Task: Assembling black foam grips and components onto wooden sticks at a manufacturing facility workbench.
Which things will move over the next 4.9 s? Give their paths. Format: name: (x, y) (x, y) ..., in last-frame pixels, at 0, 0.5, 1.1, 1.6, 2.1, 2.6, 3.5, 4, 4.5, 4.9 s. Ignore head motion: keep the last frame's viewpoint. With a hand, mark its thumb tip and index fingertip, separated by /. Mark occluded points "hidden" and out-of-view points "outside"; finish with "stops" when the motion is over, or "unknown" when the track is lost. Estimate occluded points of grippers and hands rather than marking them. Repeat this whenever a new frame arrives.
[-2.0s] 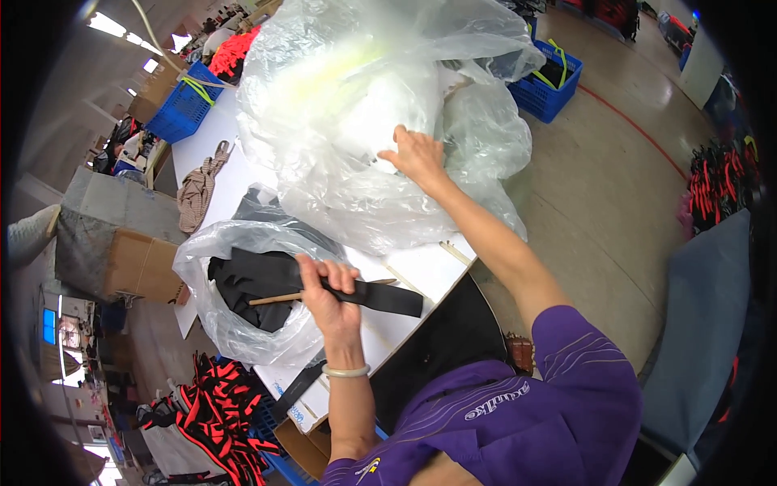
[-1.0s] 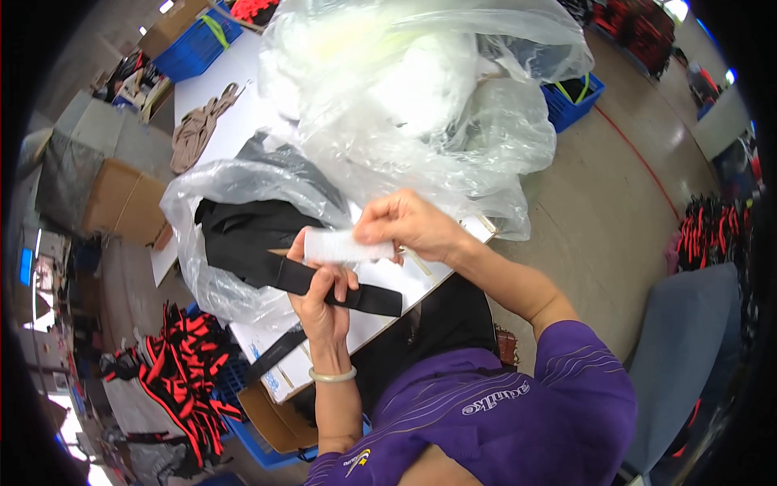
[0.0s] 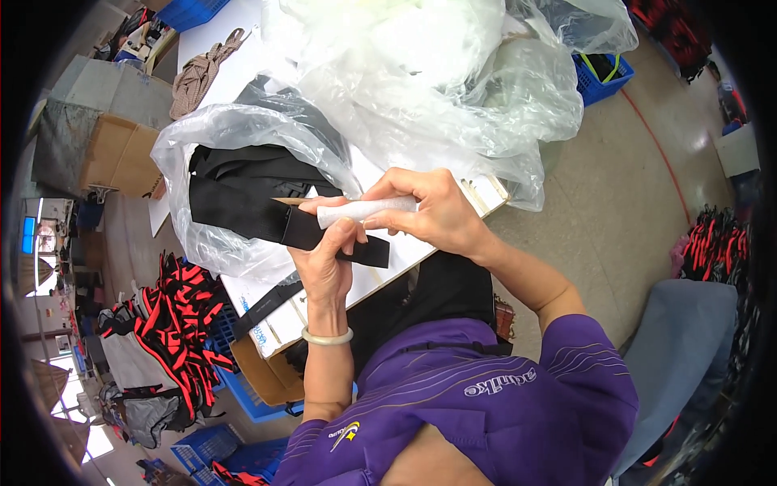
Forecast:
long black fabric sleeve: (303, 228) (286, 248) (313, 251) (316, 251) (306, 247) (307, 252) (309, 259) (311, 260) (309, 257) (399, 240)
white foam strip: (364, 213) (347, 259) (343, 254) (341, 252) (328, 250) (320, 253) hidden hidden hidden hidden
left hand: (348, 220)/(336, 196) (344, 273)/(343, 239) (252, 215)/(282, 222) (254, 221)/(286, 225) (245, 221)/(273, 223) (248, 223)/(274, 229) (250, 227)/(277, 233) (315, 265)/(342, 266) (295, 249)/(331, 213) (416, 289)/(401, 248)
right hand: (373, 225)/(371, 200) (367, 250)/(363, 281) (366, 258)/(371, 247) (353, 257)/(363, 251) (355, 260)/(352, 247) (339, 256)/(338, 250) (350, 289)/(336, 263) (377, 283)/(376, 272) (382, 255)/(382, 245) (432, 245)/(423, 235)

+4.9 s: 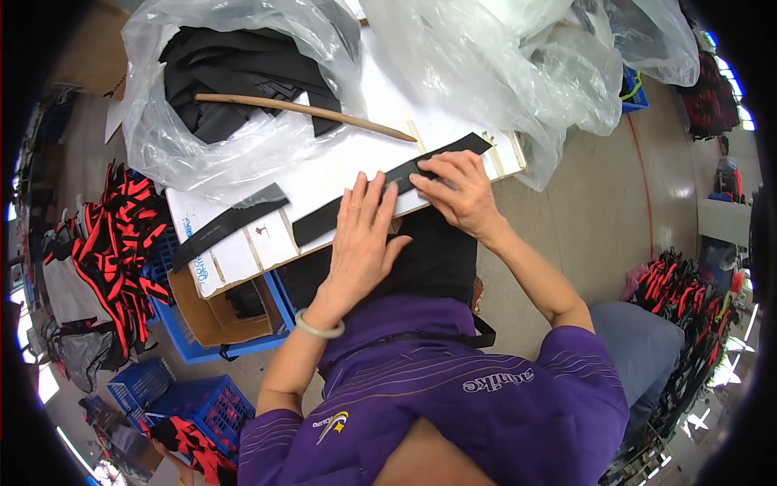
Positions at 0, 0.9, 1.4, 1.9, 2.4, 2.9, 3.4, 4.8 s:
long black fabric sleeve: (395, 180) (391, 182) (388, 181) (394, 179) (394, 181) (396, 181) (392, 180) (234, 211)
left hand: (401, 241)/(399, 189) (403, 217)/(420, 178) (405, 216)/(421, 174) (417, 210)/(423, 175) (414, 211)/(422, 175) (423, 211)/(423, 178) (429, 211)/(428, 173) (224, 236)/(223, 217)
right hand: (429, 195)/(424, 180) (451, 200)/(441, 183) (452, 197)/(443, 180) (454, 199)/(443, 179) (455, 200)/(444, 180) (363, 217)/(355, 199) (322, 219)/(321, 205) (348, 119)/(344, 109)

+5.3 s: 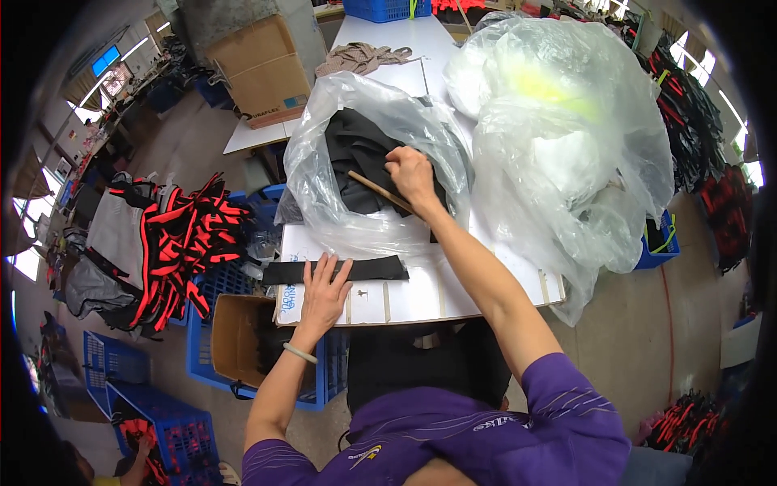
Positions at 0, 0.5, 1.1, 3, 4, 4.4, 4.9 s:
black fabric sleeve: hidden hidden (364, 251) (410, 300) (442, 280) (442, 282) (444, 263)
left hand: (349, 286)/(349, 263) (343, 280)/(342, 258) (354, 254)/(343, 247) (405, 291)/(407, 293) (437, 297)/(435, 293) (436, 285)/(438, 282) (431, 281)/(432, 276)
right hand: (389, 168)/(390, 163) (356, 201)/(354, 194) (367, 236)/(381, 234) (433, 303)/(416, 280) (452, 292)/(453, 281) (451, 286)/(451, 288) (446, 284)/(448, 280)

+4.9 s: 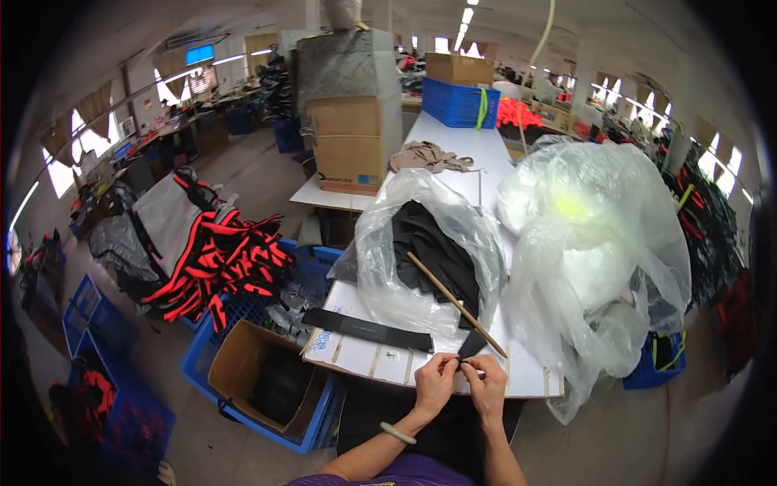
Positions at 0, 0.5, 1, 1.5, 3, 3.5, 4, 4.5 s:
black fabric sleeve: (470, 347) (449, 343) (474, 334) (471, 333) (550, 373) (579, 367) (575, 383) (557, 360)
left hand: (456, 360)/(457, 357) (449, 353)/(455, 353) (470, 352)/(471, 350) (469, 342)/(472, 340) (533, 367)/(544, 378) (567, 375)/(566, 377) (563, 373)/(567, 376) (549, 377)/(549, 380)
right hand: (467, 365)/(470, 362) (467, 357)/(485, 352) (485, 357)/(492, 349) (487, 350)/(487, 340) (545, 388)/(560, 383) (575, 391)/(584, 389) (573, 391)/(583, 388) (557, 391)/(572, 378)

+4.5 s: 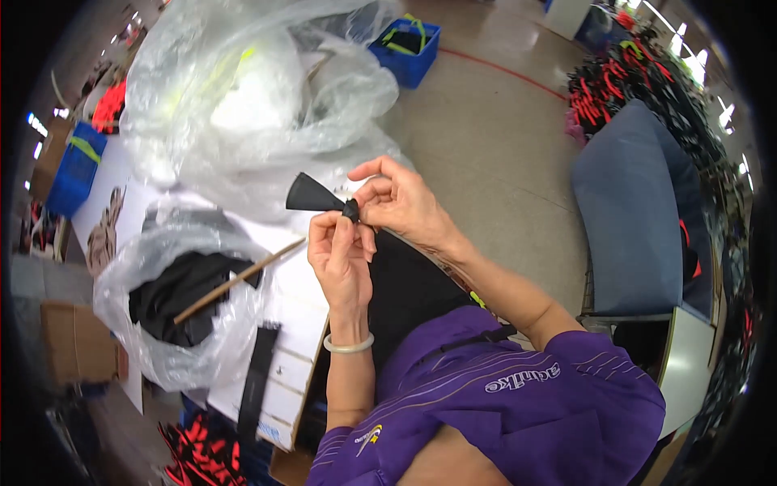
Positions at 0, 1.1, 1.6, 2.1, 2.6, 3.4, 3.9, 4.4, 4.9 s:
black fabric sleeve: (325, 199) (289, 271) (290, 275) (302, 284) (299, 276) (303, 273) (297, 252) (301, 267) (303, 259)
left hand: (344, 218)/(348, 217) (306, 270)/(318, 276) (280, 280)/(290, 286) (290, 282)/(296, 290) (292, 281)/(296, 291) (302, 288)/(297, 277) (301, 275)/(296, 270) (296, 282)/(295, 263) (297, 284)/(292, 263)
right hand: (367, 209)/(361, 183) (323, 262)/(304, 244) (302, 270)/(284, 258) (312, 280)/(293, 266) (315, 289)/(287, 266) (316, 270)/(296, 258) (312, 260)/(301, 248) (315, 264)/(308, 255) (319, 235)/(313, 226)

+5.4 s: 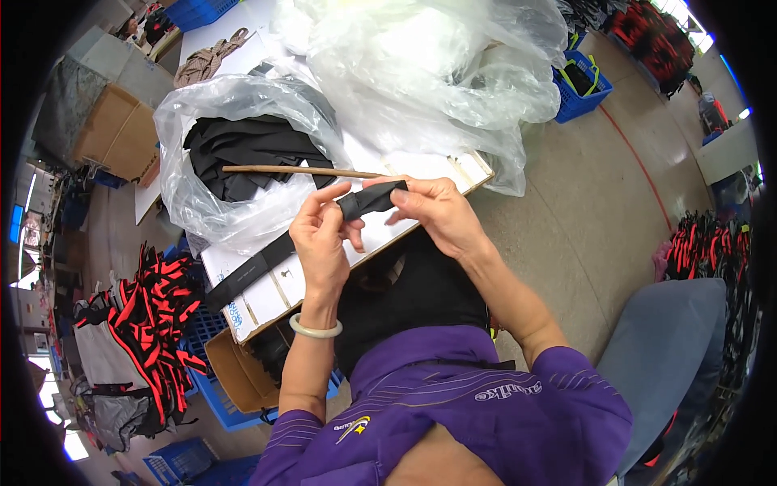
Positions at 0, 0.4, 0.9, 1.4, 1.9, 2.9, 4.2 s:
wooden stick: (310, 170) (310, 170) (310, 170) (310, 170) (310, 170) (310, 170) (318, 226)
black fabric sleeve: (370, 199) (360, 212) (340, 214) (335, 210) (333, 212) (291, 214) (214, 211)
left hand: (342, 203)/(355, 192) (323, 195)/(348, 165) (352, 201)/(376, 199) (335, 177)/(353, 200) (332, 182)/(346, 201) (291, 181)/(295, 209) (200, 192)/(223, 206)
right hand: (398, 198)/(383, 197) (370, 223)/(361, 242) (347, 222)/(372, 279) (352, 226)/(350, 223) (349, 228)/(348, 225) (336, 240)/(326, 232) (408, 255)/(392, 236)

